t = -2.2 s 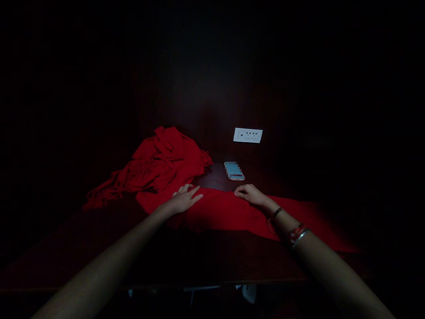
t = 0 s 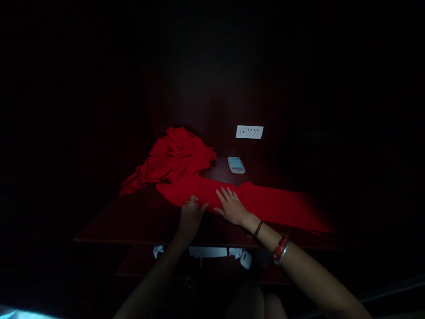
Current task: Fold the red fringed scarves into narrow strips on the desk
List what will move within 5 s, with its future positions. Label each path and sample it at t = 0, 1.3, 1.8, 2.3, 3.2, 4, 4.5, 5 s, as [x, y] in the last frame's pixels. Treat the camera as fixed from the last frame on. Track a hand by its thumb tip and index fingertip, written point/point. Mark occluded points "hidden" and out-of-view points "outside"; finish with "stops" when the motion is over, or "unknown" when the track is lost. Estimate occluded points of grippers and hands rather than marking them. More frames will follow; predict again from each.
red scarf: [247, 203] [242, 202] [240, 200] [246, 209] [250, 230] [246, 226] stops
left hand: [205, 204]/[200, 201] [198, 200]/[190, 188] [173, 188]/[161, 184] unknown
right hand: [214, 209]/[217, 191] [230, 191]/[232, 175] [244, 187]/[245, 188] [255, 201]/[252, 192] [260, 200]/[258, 191] [253, 201]/[249, 187] [258, 197]/[249, 189] [244, 195]/[246, 185]

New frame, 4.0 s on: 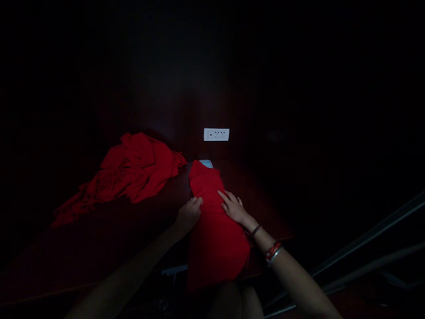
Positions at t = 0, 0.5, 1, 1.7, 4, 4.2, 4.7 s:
red scarf: [216, 232] [216, 234] [216, 233] [216, 222] [216, 210] [217, 211] [217, 215]
left hand: [198, 209]/[202, 206] [200, 206]/[205, 195] [207, 201]/[204, 188] [196, 180]/[193, 174] [189, 174]/[192, 168] [190, 175]/[192, 171] [185, 172]/[185, 168]
right hand: [223, 205]/[219, 191] [228, 199]/[219, 192] [214, 200]/[216, 188] [200, 182]/[204, 176] unknown

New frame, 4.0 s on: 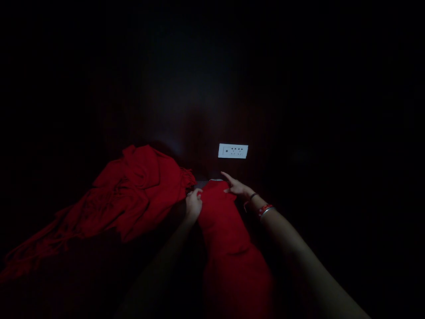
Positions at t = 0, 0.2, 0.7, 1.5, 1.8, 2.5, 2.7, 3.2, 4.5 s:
red scarf: [231, 253] [232, 253] [234, 263] [276, 296] [297, 284] [309, 293] [311, 293] [311, 293] [319, 294]
left hand: [198, 198]/[202, 190] [199, 198]/[201, 193] [194, 195]/[194, 188] [250, 229]/[241, 211] [265, 216]/[254, 202] [267, 215]/[262, 203] [264, 214]/[262, 202] [275, 219]/[269, 204] [233, 258]/[240, 240]

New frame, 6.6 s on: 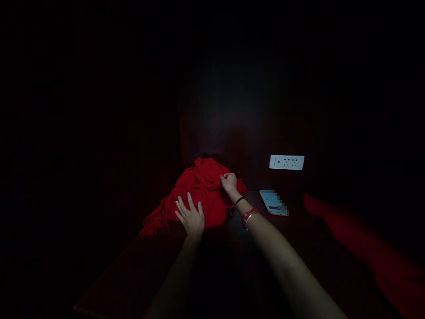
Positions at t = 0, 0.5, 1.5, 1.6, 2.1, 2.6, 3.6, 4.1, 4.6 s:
red scarf: [216, 183] [270, 212] [270, 237] [272, 234] [273, 242] [266, 234] [261, 234] [281, 227] [308, 166]
left hand: [199, 203]/[188, 194] [210, 202]/[200, 189] [229, 222]/[240, 205] [232, 223]/[240, 206] [241, 223]/[244, 210] [253, 223]/[242, 213] [254, 225]/[245, 212] [230, 208]/[229, 206] unknown
right hand: [222, 177]/[222, 179] [338, 206]/[333, 208] [270, 215]/[267, 216] [277, 209]/[272, 212] [278, 213]/[276, 213] [266, 219]/[263, 217] [259, 227]/[256, 226] [319, 194]/[312, 200] [407, 155]/[397, 157]

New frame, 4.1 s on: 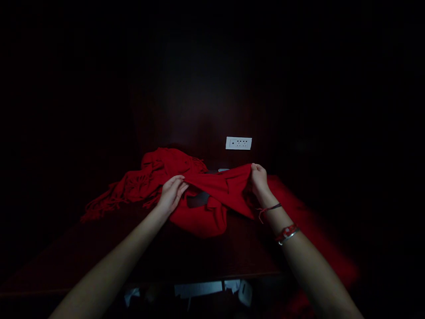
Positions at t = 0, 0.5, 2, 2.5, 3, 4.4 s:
red scarf: [219, 186] [239, 138] [215, 151] [194, 122] [214, 191] [192, 141]
right hand: [253, 163]/[249, 168] [299, 129]/[295, 131] [290, 123]/[293, 123] [296, 122]/[290, 119] [263, 138]/[256, 139] [313, 131]/[308, 127]

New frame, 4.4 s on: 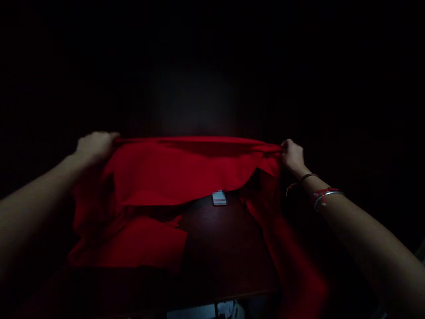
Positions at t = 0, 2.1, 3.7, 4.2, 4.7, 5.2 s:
red scarf: [186, 168] [209, 211] [237, 189] [235, 208] [240, 210] [245, 198]
left hand: [114, 145]/[115, 139] [187, 170]/[192, 171] [208, 171]/[212, 162] unknown

